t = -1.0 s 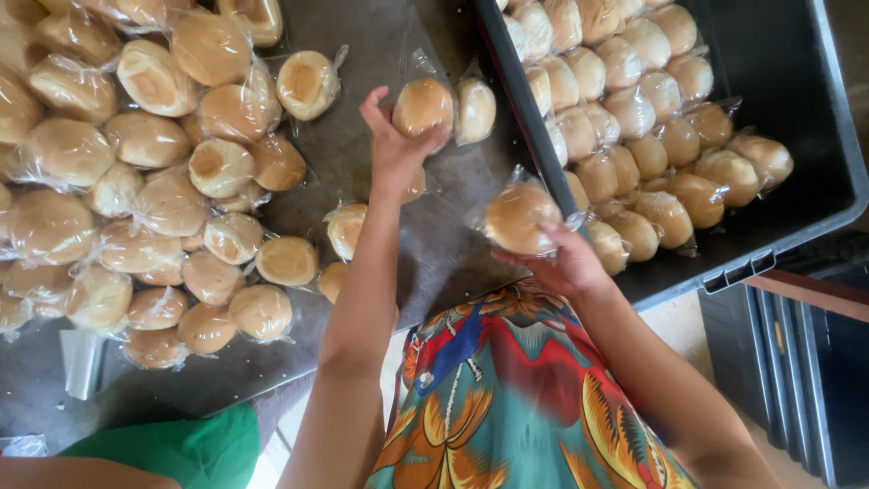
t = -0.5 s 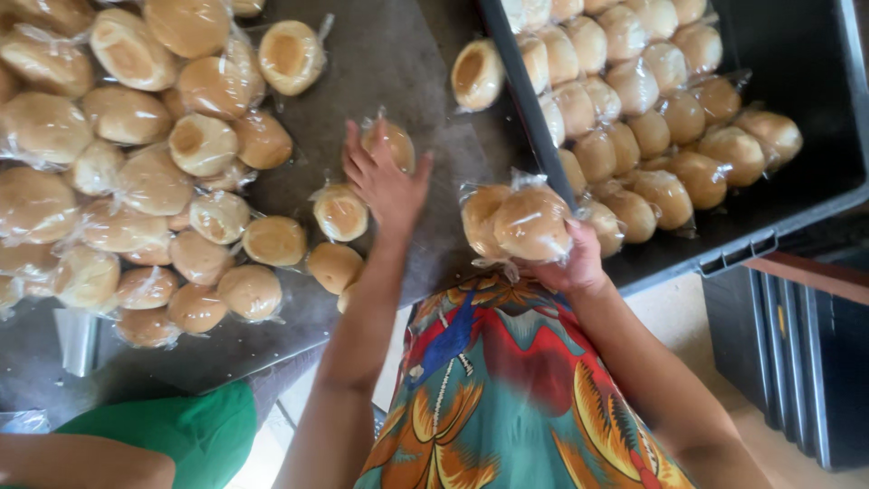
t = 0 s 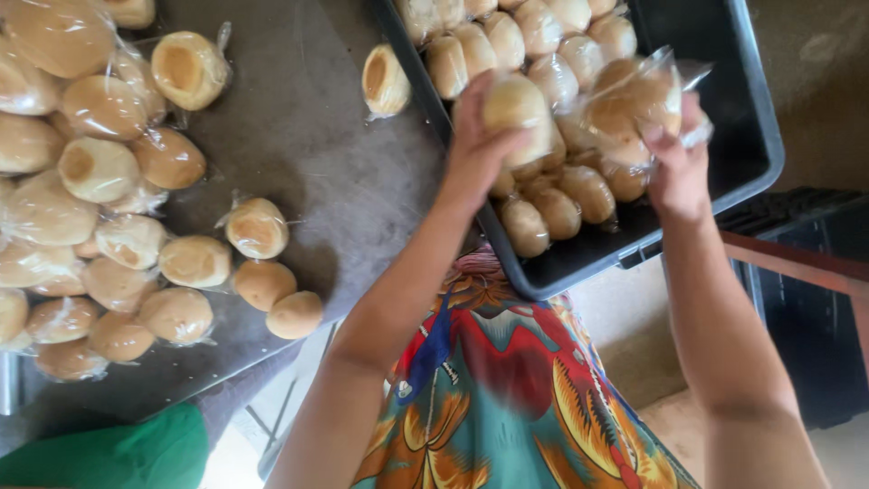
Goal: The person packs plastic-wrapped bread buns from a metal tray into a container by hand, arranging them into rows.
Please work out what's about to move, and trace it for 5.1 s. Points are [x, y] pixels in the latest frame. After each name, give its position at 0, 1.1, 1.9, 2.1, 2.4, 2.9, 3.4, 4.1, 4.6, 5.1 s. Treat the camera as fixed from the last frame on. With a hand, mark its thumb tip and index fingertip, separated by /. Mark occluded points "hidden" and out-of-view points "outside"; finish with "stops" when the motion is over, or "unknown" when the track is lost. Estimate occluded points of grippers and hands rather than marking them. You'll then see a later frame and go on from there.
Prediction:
plastic-wrapped bread bun: [614, 115] [612, 96] stops
plastic-wrapped bread bun: [652, 98] [633, 54] stops
plastic-wrapped bread bun: [516, 115] [551, 116] [551, 116] [551, 116] [551, 116] [551, 116] [551, 116] [551, 116] hidden hidden
plastic-wrapped bread bun: [386, 80] [386, 80] [386, 80] [386, 80] [312, 20] [321, 83] [383, 161] [433, 249] [516, 191] [542, 153]
plastic-wrapped bread bun: [189, 69] [189, 69] [189, 69] [155, 63] [191, 83] [243, 116] [314, 169] [486, 226] [575, 155] [564, 117]
plastic-wrapped bread bun: [257, 227] [257, 227] [257, 227] [257, 227] [257, 227] [257, 227] [257, 227] [269, 224] [381, 181] [445, 181]
left hand: [519, 138]/[488, 80] [481, 104]/[476, 71] [295, 112]/[286, 104] [196, 65]/[153, 47] [224, 84]/[155, 43] [266, 142]/[213, 97] [334, 196]/[302, 131] [275, 204]/[249, 185] [372, 182]/[355, 148] [505, 198]/[500, 158]
right hand: [657, 135]/[642, 90] [628, 105]/[651, 75] [395, 191]/[405, 158] [360, 185]/[368, 131] [325, 100]/[310, 23] [332, 119]/[325, 62] [386, 185]/[405, 150] [513, 195]/[474, 188] [619, 157]/[561, 135] [554, 138]/[578, 92]

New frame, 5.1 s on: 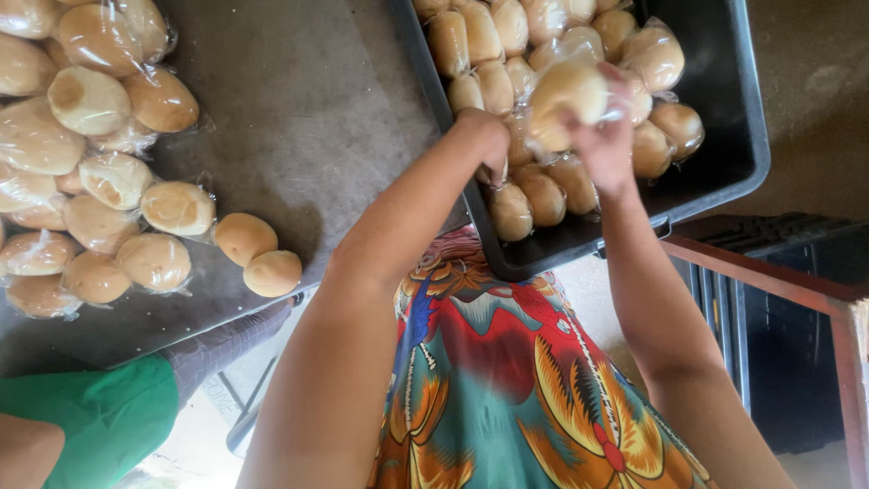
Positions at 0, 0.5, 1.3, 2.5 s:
plastic-wrapped bread bun: [633, 98] [633, 98] [603, 99] [351, 25]
plastic-wrapped bread bun: [653, 58] [653, 58] [638, 77] [371, 0]
plastic-wrapped bread bun: hidden hidden [565, 109] [325, 36]
plastic-wrapped bread bun: [546, 125] [533, 149] hidden hidden
plastic-wrapped bread bun: [572, 92] [556, 118] hidden hidden
plastic-wrapped bread bun: [449, 161] [490, 170] [472, 150] [472, 150]
left hand: [505, 177]/[504, 138] [526, 174]/[520, 107] [569, 157]/[558, 96] outside
right hand: [560, 113]/[588, 72] [539, 140]/[553, 100] [591, 101]/[617, 69] outside

